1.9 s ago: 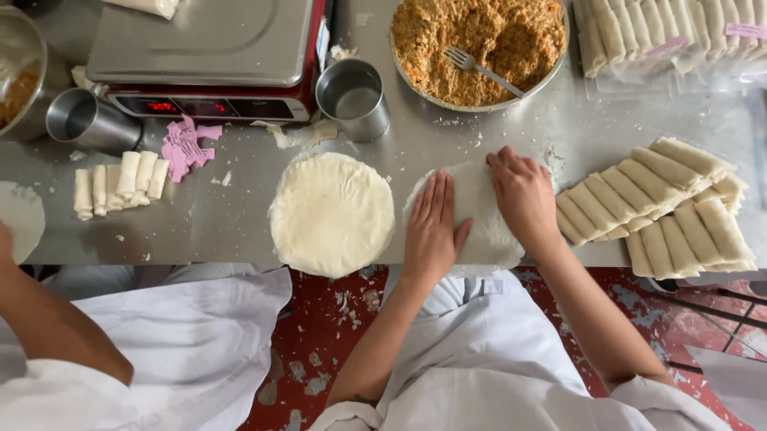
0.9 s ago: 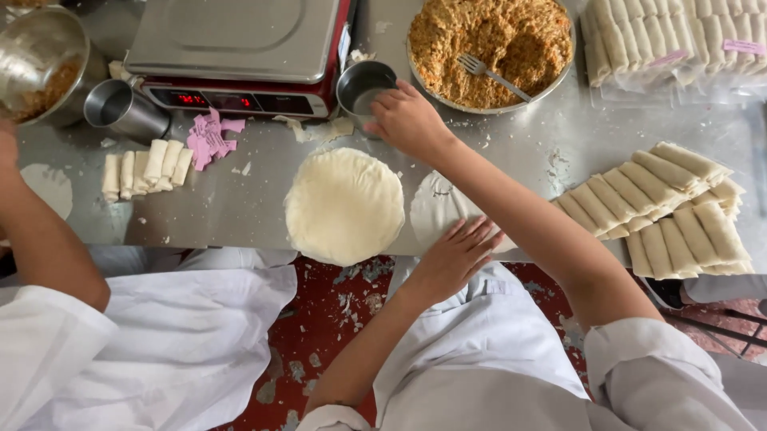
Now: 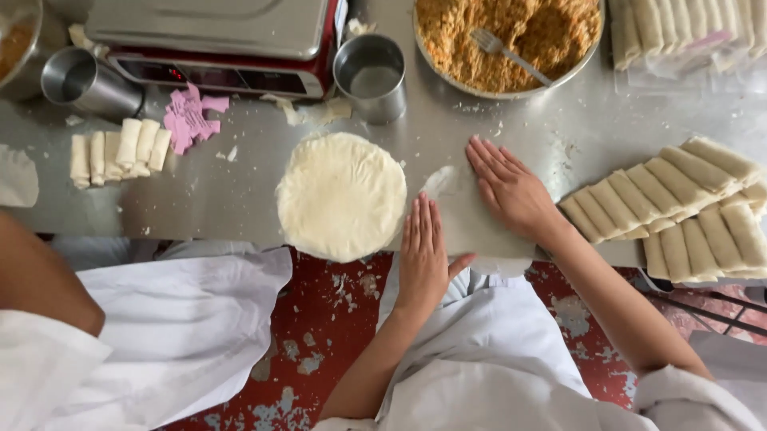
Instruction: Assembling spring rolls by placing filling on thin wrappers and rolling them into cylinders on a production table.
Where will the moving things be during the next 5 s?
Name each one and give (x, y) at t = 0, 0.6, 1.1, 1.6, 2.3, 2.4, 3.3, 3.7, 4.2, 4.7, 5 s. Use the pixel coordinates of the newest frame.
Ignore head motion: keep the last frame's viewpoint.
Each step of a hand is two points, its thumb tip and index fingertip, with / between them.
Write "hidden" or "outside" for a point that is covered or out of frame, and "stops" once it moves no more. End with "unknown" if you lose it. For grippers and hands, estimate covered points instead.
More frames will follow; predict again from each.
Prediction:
metal fork: (509, 55) (509, 55) (510, 51) (498, 77) (528, 208) (511, 245) (512, 233) (538, 122) (518, 68) stops
thin spring roll wrapper: (472, 220) (479, 223) (482, 220) (482, 220) (482, 220) (482, 220) (482, 220) (481, 225) (482, 210) (481, 206) (481, 203)
left hand: (479, 258)/(433, 207) (478, 218)/(458, 183) (485, 223)/(475, 192) (484, 220)/(475, 196) (446, 264)/(449, 216) (435, 261)/(443, 220) (449, 257)/(456, 221) (478, 261)/(481, 253) (486, 248)/(480, 216) (446, 225)/(451, 221) (449, 222)/(459, 214)
right hand: (477, 192)/(459, 160) (489, 201)/(473, 175) (533, 45)/(521, 47) (520, 82)/(493, 69) (542, 221)/(524, 211) (537, 246)/(515, 240) (520, 231)/(517, 232) (548, 141)/(543, 138) (487, 241)/(483, 204) (519, 220)/(509, 215) (505, 218)/(506, 222)

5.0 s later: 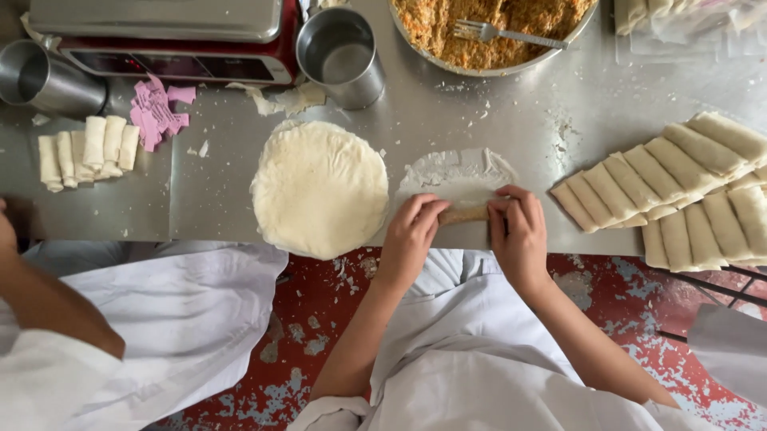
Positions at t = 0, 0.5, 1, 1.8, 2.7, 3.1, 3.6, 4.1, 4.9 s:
thin spring roll wrapper: (461, 195) (460, 195) (457, 190) (455, 190) (458, 177) (454, 164) (468, 223) (482, 227) (725, 127)
left hand: (435, 209)/(444, 201) (421, 230)/(395, 230) (467, 227)/(464, 215) (453, 206)/(453, 195) (450, 188)/(451, 168) (445, 158)/(443, 151) (461, 227)/(460, 211) (467, 232)/(465, 212) (451, 248)/(431, 206)
right hand: (494, 204)/(495, 208) (515, 215)/(539, 210) (484, 219)/(492, 204) (475, 200)/(474, 191) (472, 184)/(466, 169) (472, 152)/(464, 148) (476, 226)/(471, 213) (487, 236)/(483, 207) (717, 140)/outside

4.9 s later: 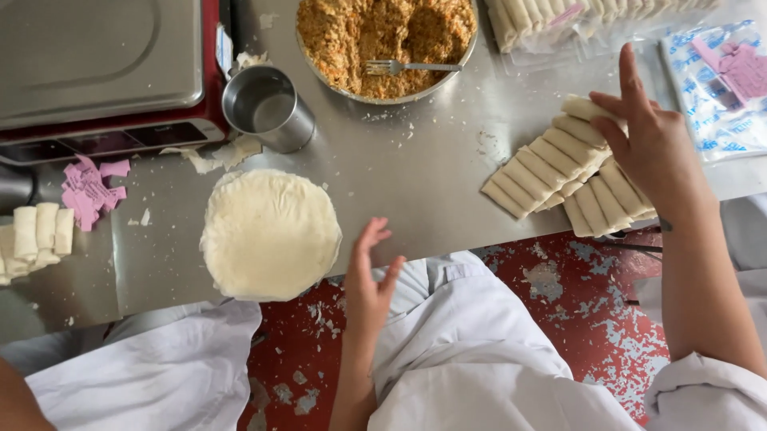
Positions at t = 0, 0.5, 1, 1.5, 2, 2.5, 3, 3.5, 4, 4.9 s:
thin spring roll wrapper: hidden (267, 235) (294, 234) (358, 240) (363, 242) (371, 249) (335, 273) (244, 323) (356, 296) (403, 219)
thin spring roll wrapper: hidden hidden (303, 233) (366, 240) (381, 244) (404, 252) (427, 239) (352, 235) (267, 237) (267, 237)
left hand: (399, 259)/(374, 224) (336, 256)/(307, 233) (313, 241)/(316, 239) (405, 246)/(379, 229) (375, 223)/(367, 216) (371, 235)/(370, 231) (277, 271)/(279, 267) (192, 343)/(215, 338) (373, 320)/(361, 303) (423, 262)/(412, 207)
right hand: (593, 123)/(627, 52) (571, 125)/(586, 79) (398, 244)/(391, 218) (399, 232)/(398, 213) (399, 215)/(406, 211) (417, 202)/(419, 212) (473, 179)/(472, 190) (366, 239)/(354, 222) (383, 292)/(377, 278) (322, 143)/(315, 126)

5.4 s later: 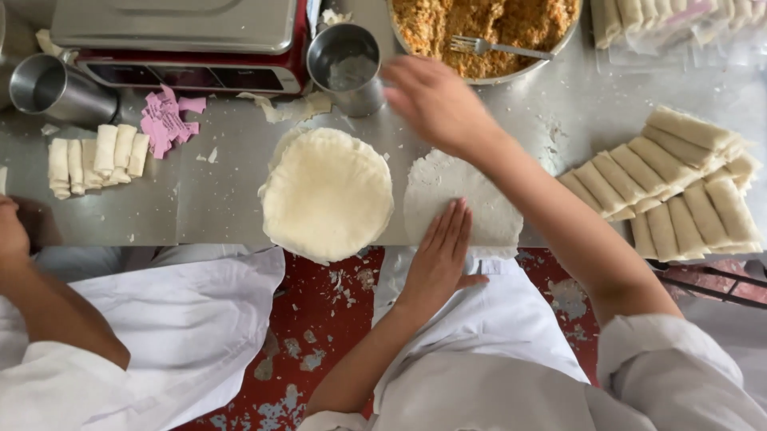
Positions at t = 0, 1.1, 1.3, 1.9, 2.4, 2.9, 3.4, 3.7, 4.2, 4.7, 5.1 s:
metal fork: (500, 48) (499, 49) (498, 47) (507, 72) (521, 91) (527, 217) (501, 222) (501, 215) (504, 195) (512, 48) (512, 48)
thin spring roll wrapper: (463, 204) (465, 202) (465, 202) (465, 202) (465, 202) (465, 202) (465, 202) (465, 202) (465, 202) (463, 188) (465, 191)
left hand: (489, 276)/(466, 208) (468, 223)/(435, 196) (471, 205)/(460, 185) (479, 209)/(458, 181) (468, 221)/(453, 187) (436, 260)/(444, 209) (434, 255)/(445, 207) (432, 251)/(444, 206) (453, 243)/(448, 207) (472, 216)/(461, 191) (459, 234)/(458, 205)
right hand: (377, 101)/(376, 78) (511, 46)/(518, 65) (518, 42)/(512, 52) (517, 65)/(504, 73) (530, 97)/(527, 100) (532, 218)/(527, 212) (501, 223)/(500, 221) (510, 215)/(508, 216) (515, 194)/(512, 198) (487, 194)/(468, 169) (494, 218)/(485, 209)

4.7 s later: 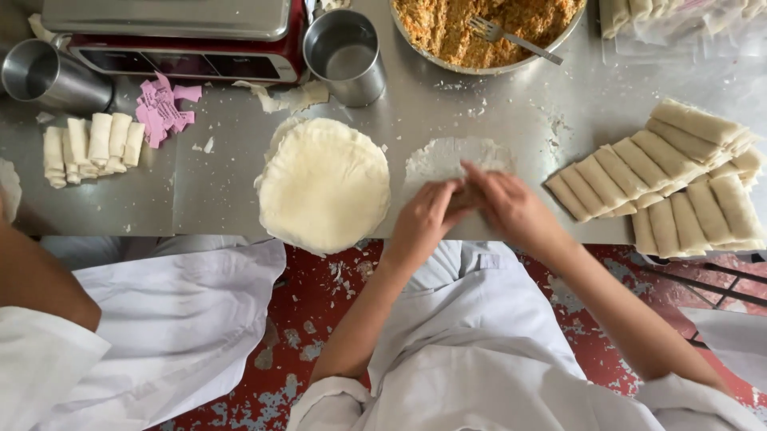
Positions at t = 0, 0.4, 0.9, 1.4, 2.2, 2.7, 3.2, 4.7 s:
thin spring roll wrapper: (461, 180) (463, 183) (461, 181) (464, 179) (458, 171) (461, 163) (466, 159) (478, 244)
left hand: (471, 208)/(460, 183) (457, 227)/(456, 198) (441, 197)/(446, 189) (427, 205)/(420, 207) (460, 207)/(457, 190) (458, 186)/(461, 169) (454, 173)/(456, 157) (461, 237)/(467, 225)
right hand: (485, 187)/(467, 161) (492, 211)/(483, 202) (491, 189)/(491, 192) (507, 193)/(522, 196) (473, 203)/(470, 186) (472, 188)/(472, 170) (475, 168)/(471, 156) (489, 255)/(488, 205)

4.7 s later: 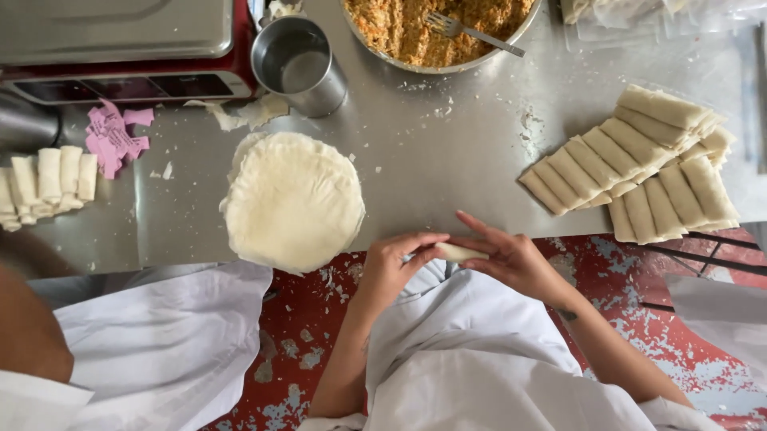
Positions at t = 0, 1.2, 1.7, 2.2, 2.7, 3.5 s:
thin spring roll wrapper: (457, 251) (532, 207) stops
thin spring roll wrapper: (294, 201) (294, 198) (295, 200) (386, 195) (392, 194) (401, 191)
left hand: (438, 247)/(442, 235) (337, 211)/(330, 213) (322, 217)/(319, 215) (424, 211)/(409, 197) (432, 221)/(424, 186) (424, 207)/(420, 200)
right hand: (469, 261)/(464, 211) (429, 253)/(416, 250) (428, 259)/(414, 254) (429, 214)/(434, 183) (441, 218)/(447, 213) (449, 206)/(446, 188)

